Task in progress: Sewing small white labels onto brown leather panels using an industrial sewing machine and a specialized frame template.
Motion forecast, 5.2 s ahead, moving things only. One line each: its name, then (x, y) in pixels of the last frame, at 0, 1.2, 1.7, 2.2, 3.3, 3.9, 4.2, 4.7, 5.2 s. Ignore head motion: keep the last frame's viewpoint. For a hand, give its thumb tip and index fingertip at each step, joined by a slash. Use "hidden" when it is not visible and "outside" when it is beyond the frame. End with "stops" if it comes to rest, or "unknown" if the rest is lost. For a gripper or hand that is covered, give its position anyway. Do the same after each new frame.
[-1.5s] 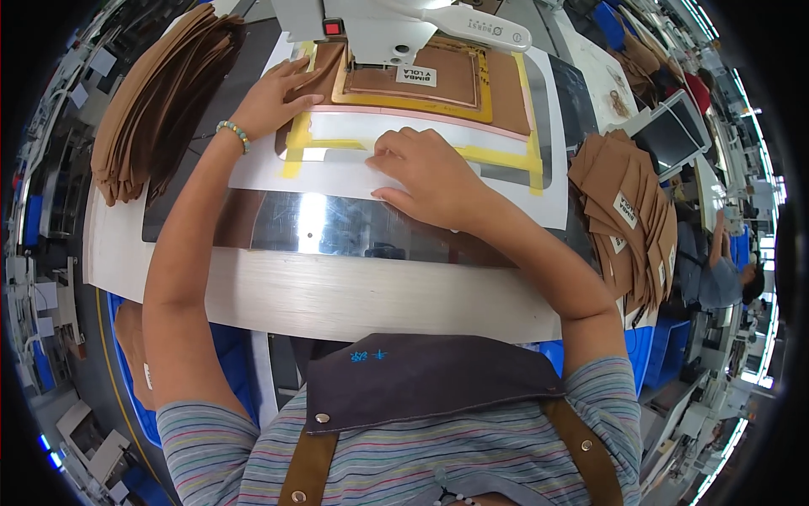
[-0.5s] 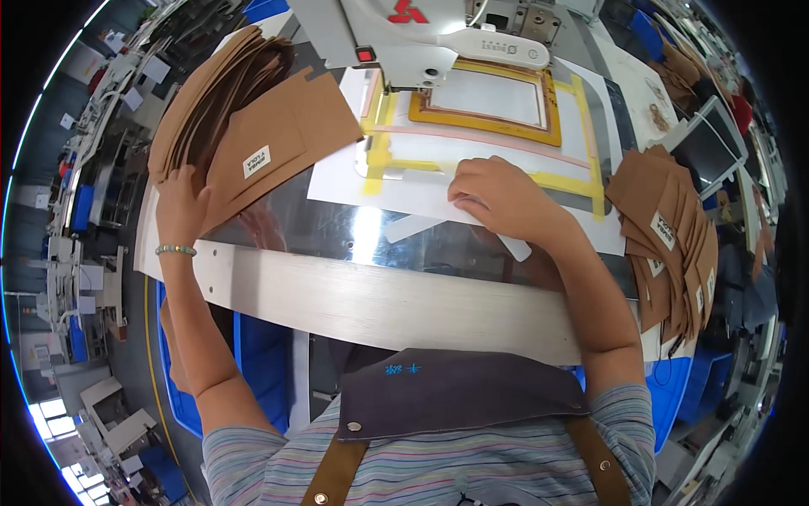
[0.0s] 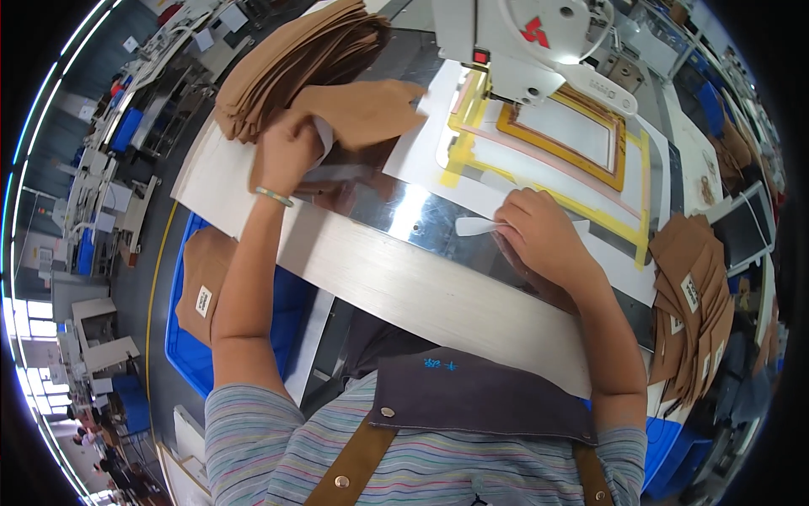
brown panel with sewn labeled pocket: (339, 116) (210, 286) (216, 267) stops
white paper strip: (496, 226) (531, 234) (553, 230) stops
left hand: (304, 136)/(310, 115) (221, 277)/(210, 259) (372, 173)/(382, 142) (494, 168)/(492, 131) (494, 161)/(493, 126) (497, 162)/(494, 128) (498, 162)/(497, 127) (493, 162)/(484, 120) (293, 38)/(295, 35)
right hand: (501, 235)/(502, 226) (535, 209)/(524, 204) (588, 130)/(578, 122) (536, 131)/(524, 128) (608, 163)/(602, 167) (606, 172)/(604, 173) (612, 162)/(613, 163) (626, 154)/(616, 146) (640, 173)/(631, 161)

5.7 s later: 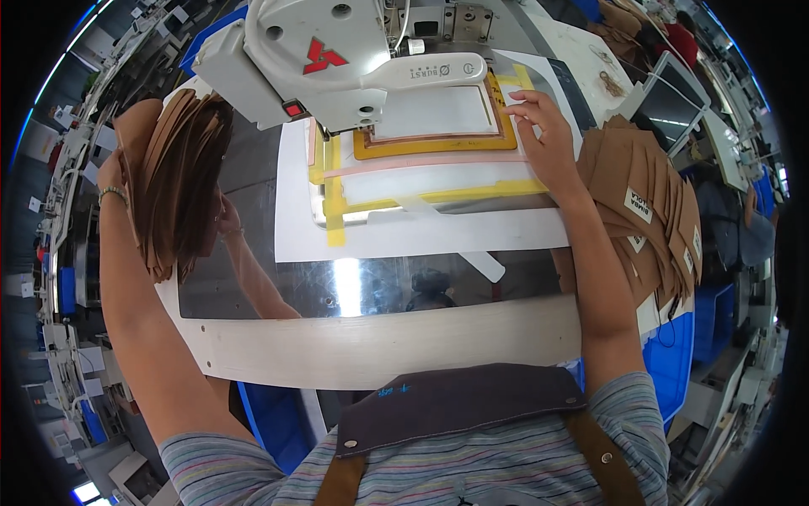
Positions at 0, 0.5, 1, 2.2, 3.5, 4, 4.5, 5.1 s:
plain brown leather panel: (137, 137) (265, 165) (272, 172) (271, 173) (283, 162) (278, 163) (378, 137) (450, 116)
left hand: (137, 141)/(140, 151) (271, 210)/(277, 196) (230, 248)/(229, 242) (203, 245)/(203, 237) (211, 231)/(210, 229) (215, 231)/(214, 228) (274, 185)/(275, 180) (337, 175)/(348, 158)
right hand: (525, 119)/(510, 113) (491, 133)/(478, 126) (359, 177)/(354, 172) (350, 187)/(348, 184) (385, 183)/(387, 185) (386, 175)/(388, 174) (497, 165)/(493, 160) (554, 161)/(555, 149)

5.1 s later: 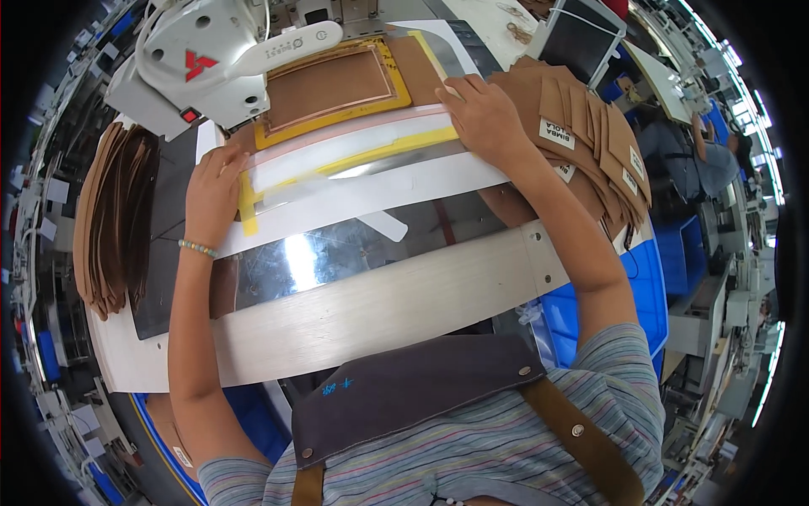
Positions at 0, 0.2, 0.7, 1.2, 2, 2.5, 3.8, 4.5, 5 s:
plain brown leather panel: (335, 91) (346, 87) (294, 95) (286, 98) (400, 77) (365, 82) (315, 108) (395, 77) (395, 77)
brown pocket piece with white label: (626, 149) (626, 149) (626, 149) (626, 149) (626, 149) (627, 155) (319, 93) (332, 89) (327, 92)
left hand: (238, 176)/(245, 156) (242, 179)/(243, 153) (237, 184)/(233, 162) (240, 187)/(234, 165) (224, 190)/(224, 167) (228, 192)/(228, 167) (276, 123)/(284, 113) (253, 115)/(261, 101) (252, 117)/(268, 96)
right hand: (451, 110)/(450, 99) (445, 123)/(447, 101) (450, 123)/(450, 101) (449, 125)/(444, 104) (525, 88)/(525, 71) (637, 158)/(638, 159) (319, 96)/(304, 90) (304, 127)/(281, 130) (302, 128)/(279, 131)

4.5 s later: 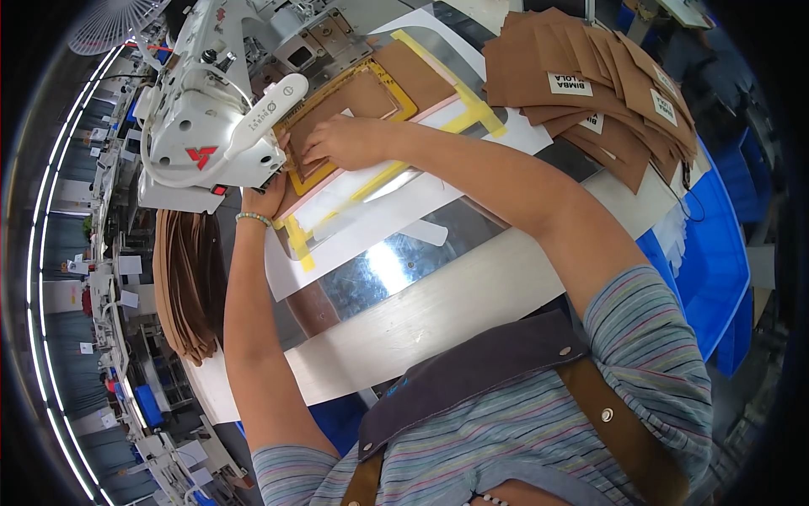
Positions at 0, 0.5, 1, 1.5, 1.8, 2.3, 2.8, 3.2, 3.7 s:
brown pocket piece with white label: (341, 116) (338, 122) (325, 116) (335, 112) (350, 125) (354, 155) (355, 163) stops
left hand: (281, 164)/(284, 149) (282, 166)/(288, 143) (259, 141)/(268, 126) (264, 147)/(272, 133) (281, 171)/(282, 154) (270, 213)/(266, 197) (302, 216)/(304, 198) (321, 208)/(323, 179) (327, 202)/(331, 172)
right hand: (329, 161)/(309, 169) (327, 162)/(308, 171) (320, 160)/(306, 170) (318, 160)/(307, 168) (324, 150)/(307, 155) (329, 161)/(308, 168) (392, 131)/(369, 130) (419, 134)/(393, 124) (428, 126)/(410, 116)

